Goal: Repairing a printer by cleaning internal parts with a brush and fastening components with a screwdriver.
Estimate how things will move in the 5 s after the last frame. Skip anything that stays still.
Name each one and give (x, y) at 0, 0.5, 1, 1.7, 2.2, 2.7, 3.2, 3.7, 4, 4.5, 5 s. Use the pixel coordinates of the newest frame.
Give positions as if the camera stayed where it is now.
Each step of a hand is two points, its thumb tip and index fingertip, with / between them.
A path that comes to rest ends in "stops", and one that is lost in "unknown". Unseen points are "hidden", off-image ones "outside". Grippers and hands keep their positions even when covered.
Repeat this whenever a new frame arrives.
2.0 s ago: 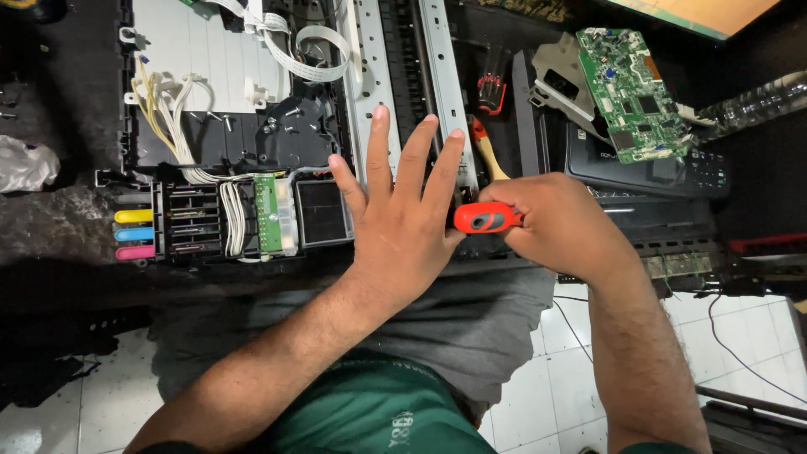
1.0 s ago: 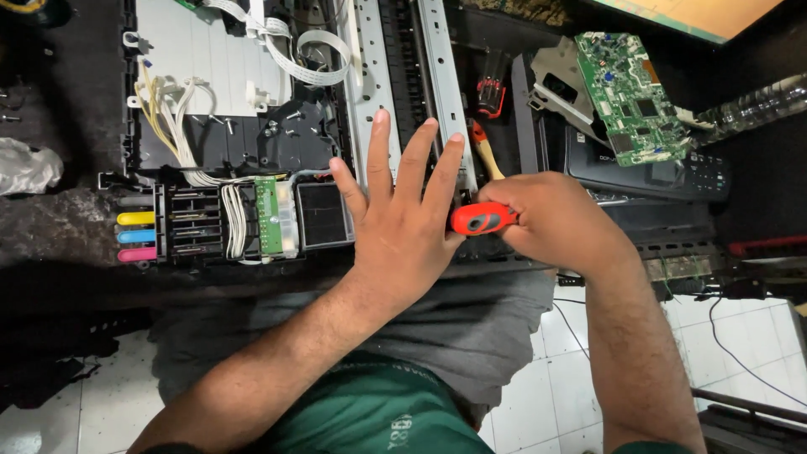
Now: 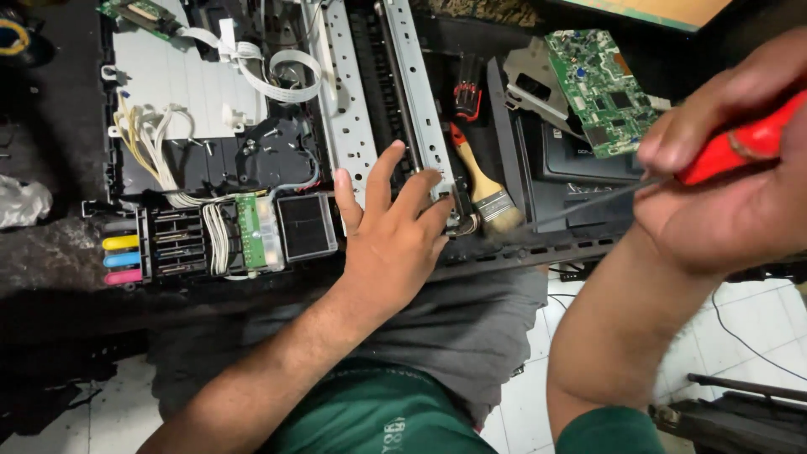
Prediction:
red-handled screwdriver: (716, 155) (681, 118) (659, 117) (634, 120) (644, 115) (646, 110) (623, 106) (627, 115) (636, 117) (629, 112) (628, 121)
left hand: (431, 236)/(443, 209) (442, 220)/(439, 231) (441, 226)/(444, 226) (442, 230)/(442, 229) (439, 235)/(441, 232) (437, 232)/(441, 231) (439, 235)/(440, 233) (439, 229)/(442, 230) (439, 227)/(441, 231) (437, 237)/(437, 233) (439, 230)/(440, 232)
right hand: (800, 104)/(724, 96) (805, 79)/(713, 77) (755, 77)/(750, 21) (666, 77)/(733, 33) (688, 92)/(721, 11) (701, 79)/(682, 37) (656, 74)/(680, 58) (643, 70)/(695, 97) (686, 82)/(655, 55) (663, 82)/(673, 41) (659, 97)/(659, 40)

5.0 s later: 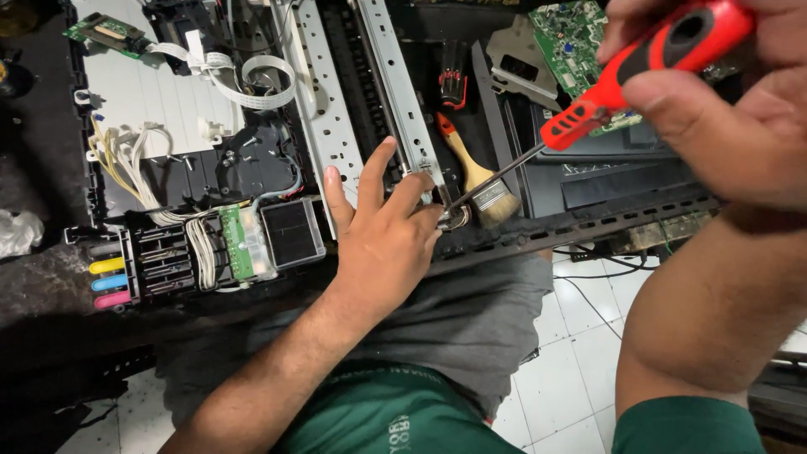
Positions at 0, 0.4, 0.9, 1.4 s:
red-handled screwdriver: (605, 96) (615, 82) (619, 98) (606, 125)
right hand: (635, 67)/(631, 6) (659, 49)/(639, 25) (685, 76)/(651, 47) (622, 110)/(631, 72)

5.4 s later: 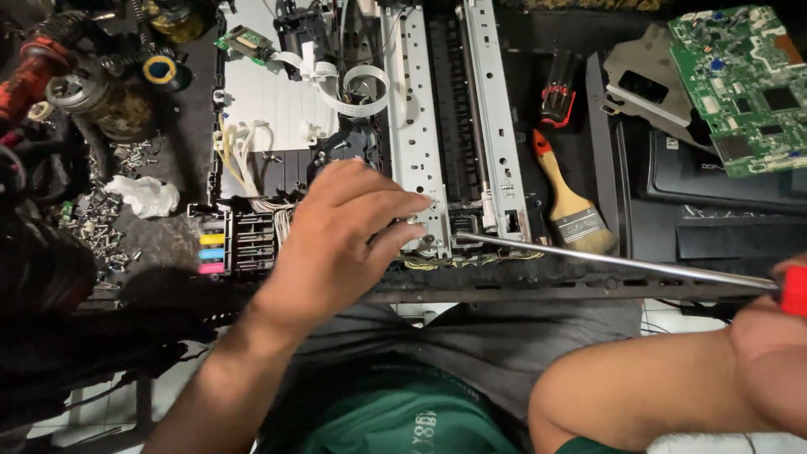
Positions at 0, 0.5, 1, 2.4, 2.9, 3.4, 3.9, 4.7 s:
red-handled screwdriver: hidden hidden (726, 263) (716, 282) (743, 179) (704, 248) (617, 255) (605, 266)
left hand: (433, 231)/(427, 204) (464, 241)/(439, 221) (465, 240)/(443, 220) (468, 235)/(451, 215) (465, 236)/(452, 210) (432, 284)/(454, 180) (443, 278)/(449, 175) (441, 272)/(447, 174)

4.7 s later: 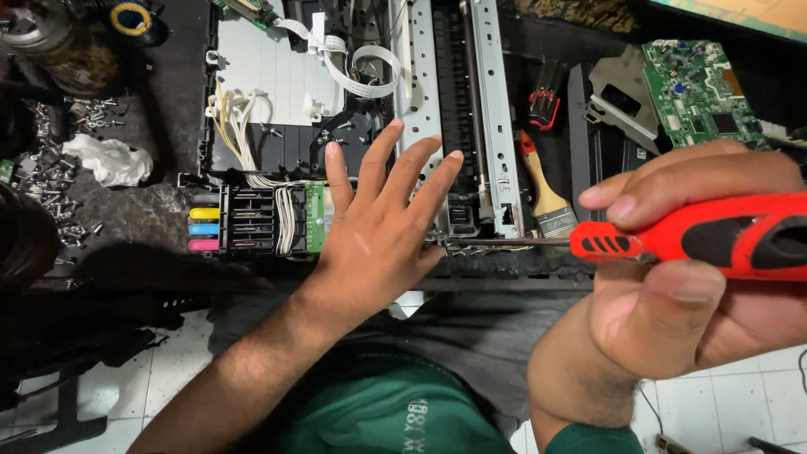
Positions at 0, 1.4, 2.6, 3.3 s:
red-handled screwdriver: (656, 240) (670, 242) (654, 245) (637, 206)
left hand: (435, 257)/(456, 159) (435, 257)/(451, 168) (435, 257)/(449, 173) (428, 248)/(452, 183)
right hand: (700, 269)/(672, 220) (729, 271)/(762, 178) (693, 276)/(664, 231) (703, 214)/(795, 91)

